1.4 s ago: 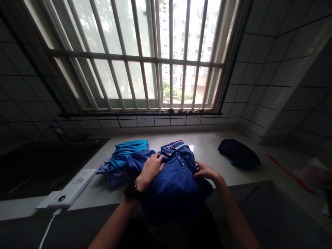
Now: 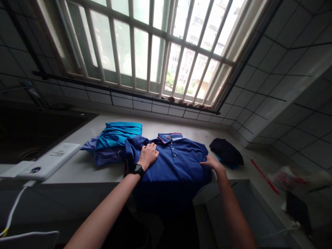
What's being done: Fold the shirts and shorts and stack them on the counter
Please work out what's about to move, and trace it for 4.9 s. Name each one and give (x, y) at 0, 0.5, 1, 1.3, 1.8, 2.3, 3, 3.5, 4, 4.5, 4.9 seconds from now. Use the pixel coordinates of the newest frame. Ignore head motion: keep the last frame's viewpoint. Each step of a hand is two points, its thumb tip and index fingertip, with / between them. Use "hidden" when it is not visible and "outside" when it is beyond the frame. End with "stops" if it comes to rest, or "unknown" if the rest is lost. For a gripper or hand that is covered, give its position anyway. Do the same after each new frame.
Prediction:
left hand: (156, 150)/(157, 148) (155, 150)/(156, 148) (156, 150)/(156, 148) (156, 150)/(156, 148) (156, 150)/(156, 148) (155, 150)/(154, 149) (154, 150)/(153, 148) (151, 149)/(148, 147) (155, 149)/(156, 147) (157, 147)/(156, 145) (159, 149)/(164, 145)
right hand: (199, 161)/(203, 158) (191, 151)/(189, 153) (192, 142)/(192, 143) (209, 146)/(208, 142) (212, 146)/(214, 141) (170, 148)/(169, 154) (182, 135)/(181, 128) (173, 146)/(175, 142) (175, 146)/(175, 144) (175, 146)/(175, 145) (173, 148)/(171, 143)

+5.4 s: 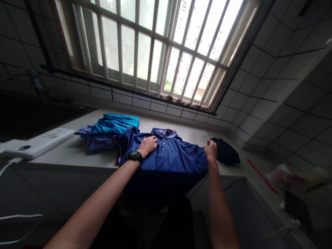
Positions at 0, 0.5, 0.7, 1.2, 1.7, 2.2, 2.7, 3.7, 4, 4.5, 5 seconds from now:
right hand: (205, 143)/(204, 141) (210, 146)/(211, 150) (206, 152)/(208, 152) (205, 148)/(205, 147) (202, 155)/(201, 154) (212, 156)/(210, 148) (208, 159)/(209, 154) (213, 153)/(213, 149) (212, 156)/(215, 151) (208, 161)/(208, 159) (206, 152)/(208, 149)

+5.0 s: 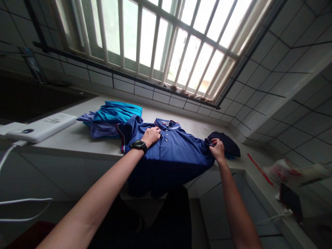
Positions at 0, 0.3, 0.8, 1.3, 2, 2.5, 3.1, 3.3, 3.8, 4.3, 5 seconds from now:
left hand: (159, 134)/(161, 132) (159, 134)/(161, 132) (159, 134)/(161, 132) (159, 134)/(161, 132) (126, 123)/(117, 123) (126, 116)/(126, 117) (145, 121)/(142, 124) (147, 139)/(144, 137) (155, 149)/(151, 142) (141, 128)/(142, 129) (142, 130)/(145, 128)
right hand: (208, 145)/(210, 142) (205, 139)/(202, 142) (200, 147)/(200, 147) (189, 144)/(189, 141) (186, 141)/(189, 136) (185, 140)/(188, 136) (186, 141)/(189, 136) (186, 140)/(188, 137) (186, 140)/(189, 136) (186, 140)/(188, 136) (188, 138)/(189, 135)

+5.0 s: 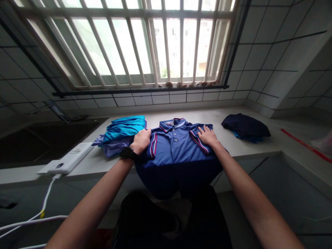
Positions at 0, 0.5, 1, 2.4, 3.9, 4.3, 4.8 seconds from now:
blue polo shirt with striped trim: (178, 156) (180, 156) (179, 156) (178, 156) (180, 145) (181, 142) (183, 141)
left hand: (148, 138)/(150, 134) (157, 127)/(159, 128) (156, 128)/(153, 122) (161, 127)/(160, 126) (161, 130)/(162, 126) (163, 125)/(163, 123) (163, 126)/(163, 124)
right hand: (197, 132)/(199, 127) (199, 125)/(200, 122) (201, 122)/(205, 114) (189, 127)/(190, 127) (196, 127)/(194, 127) (193, 121)/(193, 122) (192, 119)/(193, 122)

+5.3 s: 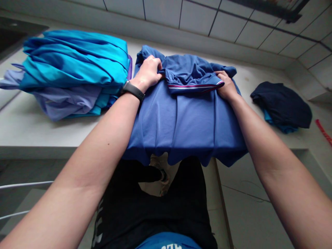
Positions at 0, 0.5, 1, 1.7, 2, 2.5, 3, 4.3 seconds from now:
blue polo shirt with striped trim: (187, 109) (187, 109) (183, 111) (186, 123) (185, 118) (186, 106) (187, 102) (194, 111)
left hand: (162, 76)/(164, 72) (161, 76)/(163, 72) (159, 65)/(160, 63) (146, 127)/(148, 118) (149, 112)/(153, 107) (154, 89)/(158, 83) (157, 87)/(159, 80) (149, 106)/(156, 101)

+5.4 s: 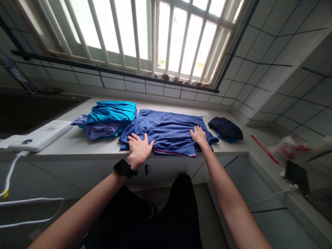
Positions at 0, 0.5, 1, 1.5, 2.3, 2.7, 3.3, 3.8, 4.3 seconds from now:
blue polo shirt with striped trim: (169, 132) (172, 130) (176, 128) (177, 130) (171, 135) (167, 136) (164, 133) stops
left hand: (153, 141)/(144, 134) (154, 133)/(151, 127) (156, 122)/(154, 122) (170, 141)/(171, 135) (152, 155)/(164, 152) (139, 147)/(149, 142) (146, 120)/(147, 116) (151, 132)/(154, 130) (149, 132)/(152, 133)
right hand: (191, 130)/(195, 127) (192, 131)/(192, 127) (188, 139)/(191, 141) (195, 134)/(197, 132) (201, 160)/(191, 151) (201, 154)/(192, 147) (181, 128)/(180, 122) (178, 134)/(177, 128) (178, 135)/(177, 129)

